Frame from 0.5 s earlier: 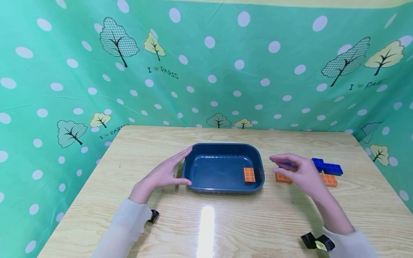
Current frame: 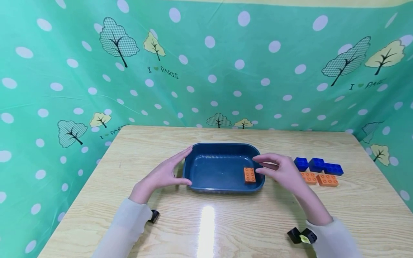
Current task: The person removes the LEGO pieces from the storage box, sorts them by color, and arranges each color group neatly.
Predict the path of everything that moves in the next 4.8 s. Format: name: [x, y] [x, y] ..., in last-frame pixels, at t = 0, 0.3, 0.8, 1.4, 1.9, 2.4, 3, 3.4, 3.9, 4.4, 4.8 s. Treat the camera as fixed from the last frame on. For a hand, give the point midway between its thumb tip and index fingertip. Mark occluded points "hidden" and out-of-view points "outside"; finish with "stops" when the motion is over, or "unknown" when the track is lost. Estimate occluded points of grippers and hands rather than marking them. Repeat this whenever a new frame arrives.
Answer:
orange LEGO brick: [250, 175] [250, 175] [250, 175] [250, 175] [247, 175] [239, 176] [233, 178] [233, 178] [230, 179] [228, 171] [248, 164]
right hand: [254, 165] [247, 167] [241, 168] [240, 172] [239, 174] [231, 171] [224, 167] [228, 176] [229, 179] [228, 171] [249, 163]

